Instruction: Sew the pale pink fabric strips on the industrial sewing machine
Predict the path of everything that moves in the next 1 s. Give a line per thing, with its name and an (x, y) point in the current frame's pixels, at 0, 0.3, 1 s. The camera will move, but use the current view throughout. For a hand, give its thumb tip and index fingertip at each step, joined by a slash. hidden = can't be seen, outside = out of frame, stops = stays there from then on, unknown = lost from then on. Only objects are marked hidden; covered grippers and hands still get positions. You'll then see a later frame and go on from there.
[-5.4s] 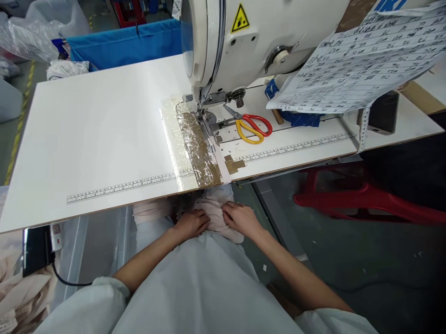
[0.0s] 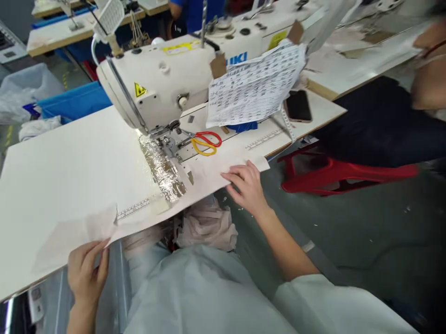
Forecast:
pale pink fabric strip: (174, 208) (157, 230) (195, 231)
left hand: (107, 247)/(105, 240) (106, 260)/(105, 256) (195, 217)/(196, 230)
right hand: (227, 181)/(222, 175) (208, 210)/(204, 204) (204, 223)/(200, 226)

